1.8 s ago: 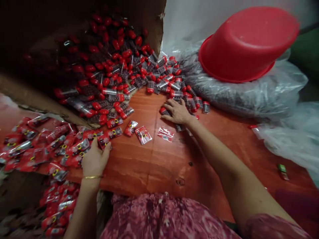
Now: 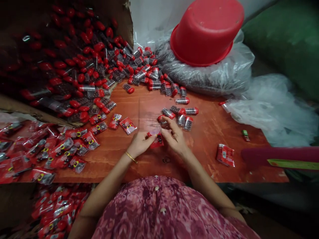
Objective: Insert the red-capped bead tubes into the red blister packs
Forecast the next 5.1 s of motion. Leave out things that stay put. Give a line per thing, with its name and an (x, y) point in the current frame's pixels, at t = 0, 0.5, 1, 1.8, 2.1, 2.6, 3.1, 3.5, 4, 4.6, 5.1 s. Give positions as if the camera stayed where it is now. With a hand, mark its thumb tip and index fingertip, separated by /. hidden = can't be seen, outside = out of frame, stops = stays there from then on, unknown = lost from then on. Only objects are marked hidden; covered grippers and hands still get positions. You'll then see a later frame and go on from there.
red printed plastic sleeve: (155, 138) (154, 139) (155, 133) (156, 129) (158, 132) (159, 136) (155, 131) (151, 127) (123, 130) (89, 145) (89, 145)
red-capped bead tube: hidden (177, 131) (177, 131) (177, 137) (172, 144) (168, 144) (162, 137) (155, 133) (124, 130) (91, 145) (91, 145)
red printed plastic sleeve: (128, 125) (128, 125) (128, 125) (128, 125) (128, 125) (128, 125) (128, 125) (128, 125) (128, 125) (136, 122) (145, 120)
left hand: (156, 136)/(154, 142) (153, 140)/(151, 143) (158, 136)/(156, 139) (158, 126)/(155, 131) (160, 128)/(159, 134) (162, 132)/(161, 133) (166, 136)/(162, 133) (159, 129)/(155, 131) (128, 127)/(130, 132) (139, 128)/(140, 123) (148, 123)/(150, 122)
right hand: (162, 129)/(159, 119) (157, 137)/(156, 136) (163, 131)/(161, 137) (179, 143)/(177, 137) (176, 143)/(171, 144) (171, 141)/(166, 144) (168, 136)/(163, 141) (164, 136)/(161, 137) (152, 132)/(155, 132) (164, 129)/(164, 122) (165, 129)/(165, 122)

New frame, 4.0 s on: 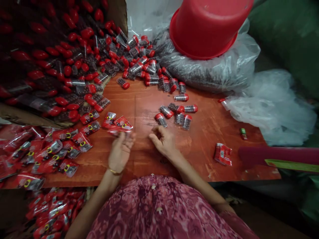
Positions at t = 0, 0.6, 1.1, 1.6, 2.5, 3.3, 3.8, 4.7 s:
red printed plastic sleeve: (118, 129) (81, 147) stops
red-capped bead tube: (119, 130) (82, 147) stops
red printed plastic sleeve: (124, 123) (131, 121) (141, 119) (143, 117) (143, 123) (144, 128) (149, 134) (145, 125)
red-capped bead tube: (160, 120) (160, 123) (162, 123) (164, 121) (164, 123) (162, 141) (159, 140) (149, 131)
left hand: (122, 129)/(125, 133) (135, 128)/(136, 122) (144, 122)/(147, 121) (142, 119)/(140, 117) (143, 121)/(144, 125) (148, 124)/(148, 126) (153, 129)/(151, 130) (155, 127)/(153, 131)
right hand: (148, 132)/(152, 132) (161, 129)/(162, 120) (162, 128)/(162, 121) (149, 118)/(147, 125) (165, 128)/(163, 123) (164, 140)/(162, 145) (161, 139)/(158, 144) (156, 135)/(152, 136)

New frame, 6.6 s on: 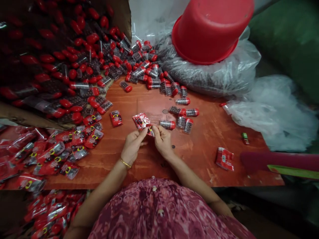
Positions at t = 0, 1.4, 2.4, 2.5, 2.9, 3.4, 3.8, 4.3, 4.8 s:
red printed plastic sleeve: (150, 130) (149, 126) (154, 123) (150, 123) (148, 127) (111, 136) (98, 149) stops
red-capped bead tube: (167, 124) (167, 142) (162, 132) (158, 132) (151, 130) (112, 136) (99, 148) stops
red printed plastic sleeve: (141, 120) (141, 120) (141, 120) (141, 120) (141, 120) (141, 120) (141, 122) (149, 121) (154, 130)
red-capped bead tube: (181, 122) (181, 122) (181, 122) (181, 122) (181, 122) (174, 123) (169, 123) (171, 126) (171, 126)
left hand: (149, 128)/(150, 131) (148, 126)/(148, 130) (150, 126)/(152, 130) (154, 126)/(156, 131) (154, 129)/(156, 135) (112, 134)/(120, 137) (145, 126)/(144, 120) (146, 123)/(148, 120) (154, 132)/(152, 132)
right hand: (153, 127)/(151, 136) (168, 146)/(166, 145) (163, 135)/(163, 133) (160, 136)/(160, 134) (154, 139)/(155, 136) (166, 127)/(172, 120) (168, 133)/(168, 125) (154, 129)/(152, 124) (156, 133)/(152, 137)

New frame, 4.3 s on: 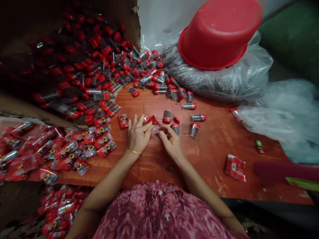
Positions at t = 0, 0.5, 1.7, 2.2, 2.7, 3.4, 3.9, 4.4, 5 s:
red printed plastic sleeve: (155, 123) (159, 133) (170, 117) (176, 134) (159, 117) (156, 130) (159, 134) (158, 130) (155, 127)
red-capped bead tube: (175, 129) (175, 129) (170, 141) (169, 146) (167, 139) (173, 143) (169, 147) (167, 140) (163, 133)
left hand: (152, 126)/(154, 123) (159, 134)/(158, 135) (173, 111)/(173, 114) (176, 123)/(174, 128) (154, 111)/(157, 112) (155, 125)/(155, 126) (159, 128)/(158, 129) (166, 134)/(163, 132) (164, 130)/(164, 132)
right hand: (160, 131)/(158, 127) (161, 136)/(157, 139) (171, 144)/(169, 140) (169, 148)/(170, 148) (170, 143)/(167, 139) (179, 145)/(174, 141) (173, 148)/(169, 147) (170, 143)/(167, 140) (164, 137)/(163, 134)

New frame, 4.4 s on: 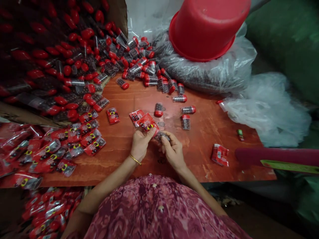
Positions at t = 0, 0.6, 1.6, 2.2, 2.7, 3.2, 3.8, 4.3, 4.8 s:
red printed plastic sleeve: (149, 124) (145, 121) (93, 148) stops
red-capped bead tube: (159, 134) (154, 127) (94, 147) stops
red printed plastic sleeve: (137, 117) (137, 117) (137, 117) (137, 117) (146, 115) (154, 105) (155, 117) (152, 122) (150, 124)
red-capped bead tube: (185, 122) (185, 122) (172, 122) (167, 120) (171, 121) (171, 121) (171, 121) (171, 121) (168, 134)
left hand: (157, 128)/(154, 126) (155, 124)/(155, 126) (119, 126)/(122, 127) (138, 120)/(139, 116) (142, 117)/(142, 111) unknown
right hand: (161, 137)/(158, 134) (155, 131)/(154, 128) (171, 126)/(170, 119) (160, 125)/(157, 122) (147, 116)/(146, 118) (157, 111)/(156, 120) (159, 122)/(156, 125) (171, 123)/(178, 118) (173, 133)/(166, 132)

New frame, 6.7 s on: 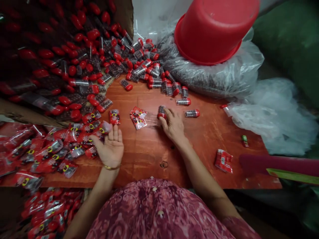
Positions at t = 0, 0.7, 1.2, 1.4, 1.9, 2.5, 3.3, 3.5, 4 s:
red printed plastic sleeve: (139, 118) (141, 119) (153, 125) (151, 125) (150, 126) (152, 128) (153, 132) (152, 130) (151, 125)
red-capped bead tube: (161, 112) (168, 123) (171, 123) (171, 123) (166, 126) (166, 143) (162, 142) (161, 139) (158, 131)
left hand: (98, 132)/(113, 129) (142, 115)/(144, 113) (155, 127)/(155, 131) (154, 127)/(151, 131) (151, 124)/(148, 126) (156, 128)/(153, 131) (154, 127)/(154, 130) (157, 131)/(156, 130) (162, 130)/(160, 132)
right hand: (159, 120)/(160, 114) (164, 125)/(162, 121) (160, 123)/(159, 132) (157, 128)/(153, 133) (170, 125)/(164, 120) (167, 143)/(163, 144) (164, 141)/(161, 142) (164, 140)/(161, 139) (162, 136)/(158, 135)

